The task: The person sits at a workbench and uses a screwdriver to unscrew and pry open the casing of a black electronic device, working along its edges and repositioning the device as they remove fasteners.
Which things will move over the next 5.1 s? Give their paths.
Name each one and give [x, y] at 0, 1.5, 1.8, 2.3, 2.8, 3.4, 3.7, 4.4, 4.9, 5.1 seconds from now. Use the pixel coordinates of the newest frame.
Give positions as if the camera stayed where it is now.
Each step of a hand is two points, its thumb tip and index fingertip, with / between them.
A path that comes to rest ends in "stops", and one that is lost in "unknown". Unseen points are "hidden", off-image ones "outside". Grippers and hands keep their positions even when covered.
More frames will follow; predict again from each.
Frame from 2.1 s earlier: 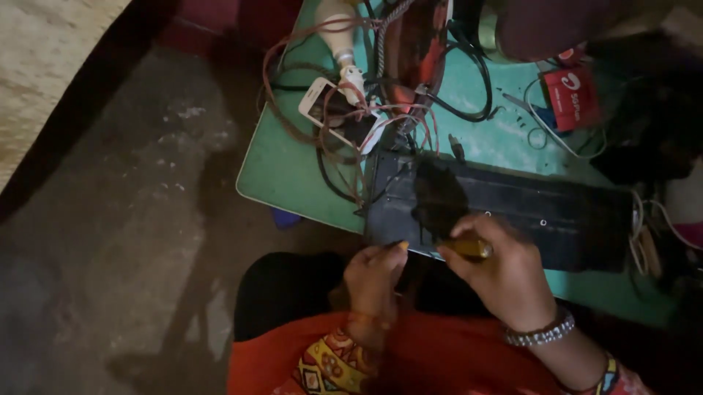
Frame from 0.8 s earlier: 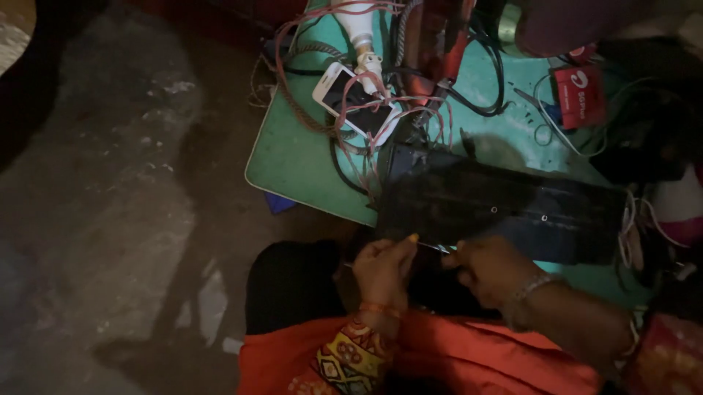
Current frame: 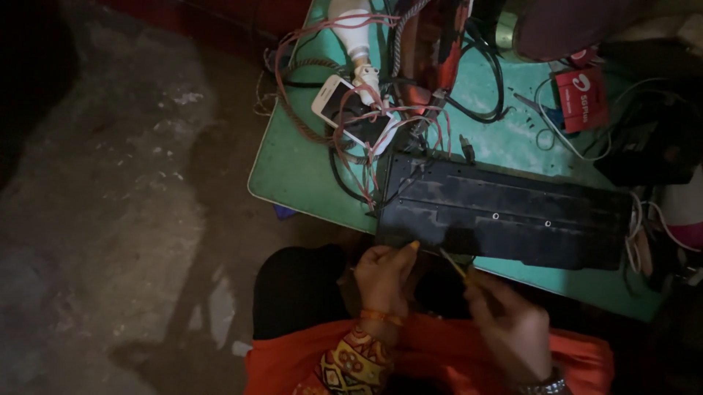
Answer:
yellow-handled screwdriver: [462, 272] [441, 257] [444, 257] [450, 257] [447, 293] [457, 272] [458, 267] [447, 255] [456, 259] [468, 268]
right hand: [472, 295]/[477, 272] [465, 287]/[466, 268] [450, 255]/[448, 264] [468, 255]/[468, 259] [456, 300]/[433, 296] [458, 283]/[464, 268] [458, 286]/[462, 271] [454, 270]/[454, 261] [468, 260]/[466, 278] [475, 276]/[471, 266]

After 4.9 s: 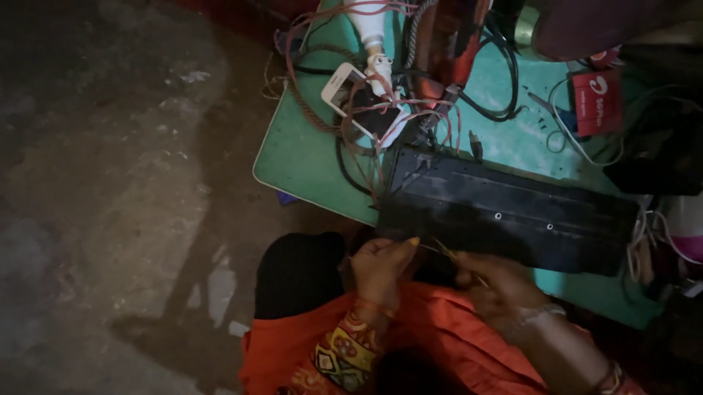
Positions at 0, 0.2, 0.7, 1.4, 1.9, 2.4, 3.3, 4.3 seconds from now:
yellow-handled screwdriver: [456, 258] [467, 267] [467, 272] [447, 253] [445, 255] [451, 256] [462, 273] [448, 252]
left hand: [410, 239]/[398, 240] [414, 244]/[400, 243] [427, 247]/[403, 226] [424, 246]/[402, 227] [423, 247]/[401, 221] [426, 243]/[409, 217] [429, 244]/[408, 229] [428, 241]/[416, 228]
right hand: [468, 259]/[464, 278] [474, 277]/[470, 266] [467, 284]/[476, 267] [469, 280]/[465, 258] [448, 267]/[453, 276] [475, 268]/[457, 273] [464, 287]/[470, 270] [448, 274]/[450, 284]

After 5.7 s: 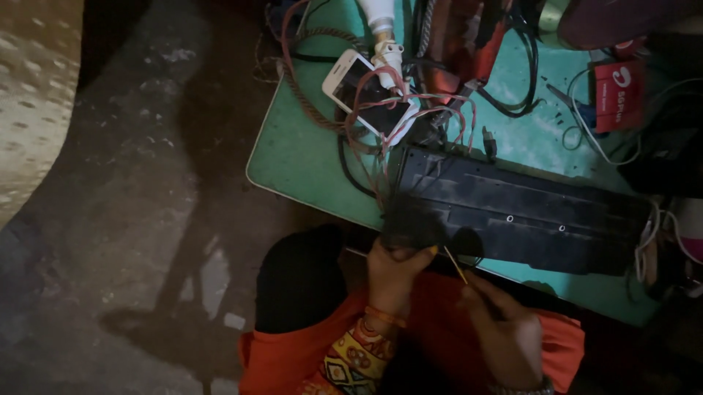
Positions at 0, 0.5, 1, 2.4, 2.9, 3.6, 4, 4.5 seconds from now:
black keyboard: [518, 217] [516, 218] [512, 215] [530, 227] [530, 229] [527, 227] [543, 232] [543, 236]
yellow-handled screwdriver: [465, 279] [461, 281] [449, 261] [460, 283] [451, 268] [446, 265] [469, 283] [461, 294]
left hand: [431, 251]/[421, 234] [432, 251]/[423, 234] [428, 246]/[415, 232] [430, 255]/[409, 227] [429, 257]/[414, 241] [428, 255]/[412, 247] [442, 256]/[427, 244] [445, 262]/[427, 242]
right hand: [468, 294]/[472, 276] [467, 296]/[466, 280] [451, 280]/[453, 287] [465, 297]/[465, 275] [458, 302]/[453, 289] [446, 270]/[436, 265] [488, 291]/[493, 316] [466, 305]/[465, 286]

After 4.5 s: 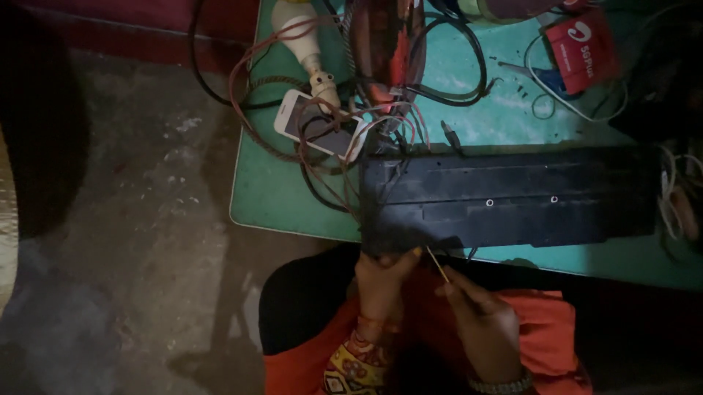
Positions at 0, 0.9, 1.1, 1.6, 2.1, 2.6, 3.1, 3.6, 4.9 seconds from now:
black keyboard: [505, 202] [504, 202] [502, 200] [504, 203] [509, 204] [518, 221] [519, 226] [618, 255] [600, 246]
yellow-handled screwdriver: [446, 278] [444, 275] [430, 263] [435, 267] [424, 269] [683, 312] outside outside [589, 152]
left hand: [417, 250]/[397, 235] [415, 250]/[394, 235] [410, 251]/[392, 238] [413, 253]/[397, 242] [415, 253]/[394, 259] [382, 283]/[375, 267] [366, 256]/[353, 249] [441, 258]/[427, 233] [452, 174]/[440, 161]
right hand: [452, 288]/[450, 270] [446, 288]/[447, 268] [438, 292]/[437, 269] [437, 275]/[436, 267] [423, 277]/[411, 269] [674, 284]/[648, 284] [686, 254]/outside outside [580, 162]/[585, 154]

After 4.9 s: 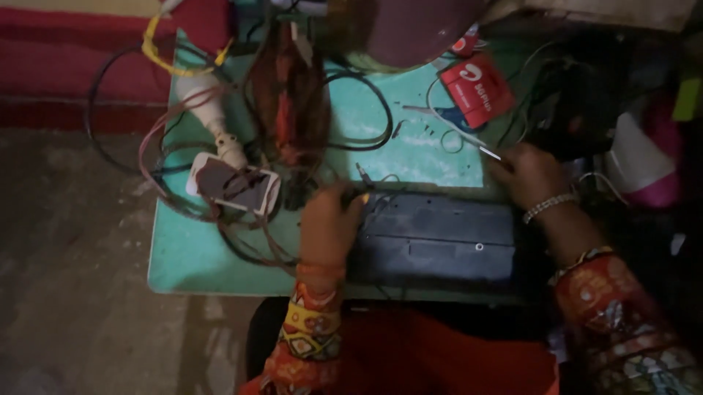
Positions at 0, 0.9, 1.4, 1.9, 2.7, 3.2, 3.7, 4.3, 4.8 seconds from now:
black keyboard: [516, 248] [495, 247] [494, 247] [499, 244] [507, 241] stops
yellow-handled screwdriver: [500, 159] [493, 278] [385, 289] [372, 285] [374, 289] [374, 286] [370, 285] [378, 285] [376, 284]
left hand: [362, 199]/[351, 188] [352, 266]/[350, 272] [350, 263]/[353, 250] [350, 254]/[355, 252] [352, 251]/[358, 254] [347, 256]/[355, 259] [347, 257]/[354, 259] [351, 260]/[356, 262] [349, 268]/[352, 263]
right hand: [493, 170]/[498, 161] [458, 268]/[458, 261] [370, 284]/[367, 273] [364, 275]/[361, 264] [360, 279]/[363, 267] [359, 278]/[369, 267] [356, 276]/[368, 272] [362, 283]/[368, 270] [357, 284]/[370, 269]

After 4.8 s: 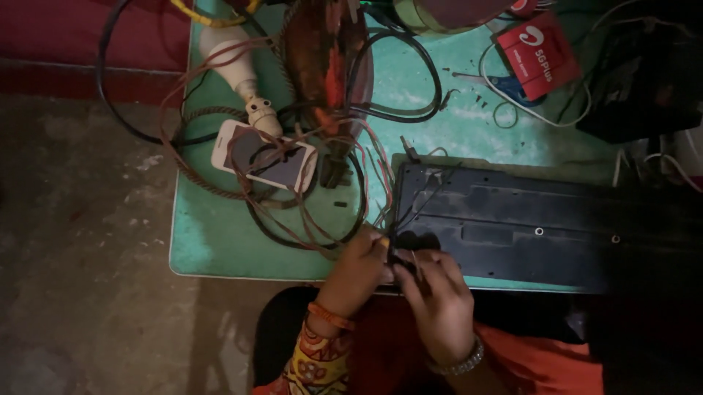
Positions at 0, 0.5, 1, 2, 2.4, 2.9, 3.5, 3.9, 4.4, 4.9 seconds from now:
black keyboard: [573, 233] [574, 234] [576, 234] [569, 222] [564, 222] [559, 224] [565, 226] [562, 226] [566, 224] [575, 228]
left hand: [386, 252]/[387, 247] [381, 242]/[388, 247] [381, 242]/[385, 246] [378, 233]/[383, 235] [377, 234]/[381, 230] [374, 238]/[372, 235] [383, 231]/[385, 240] [374, 261]/[377, 241] [380, 231]/[385, 238] [381, 234]/[387, 231]
right hand: [398, 271]/[413, 255] [399, 264]/[410, 256] [402, 266]/[409, 255] [408, 262]/[409, 250] [416, 268]/[415, 248] [411, 267]/[412, 255] [410, 270]/[408, 254] [410, 261]/[413, 254] [416, 270]/[415, 253] [407, 264]/[416, 253]

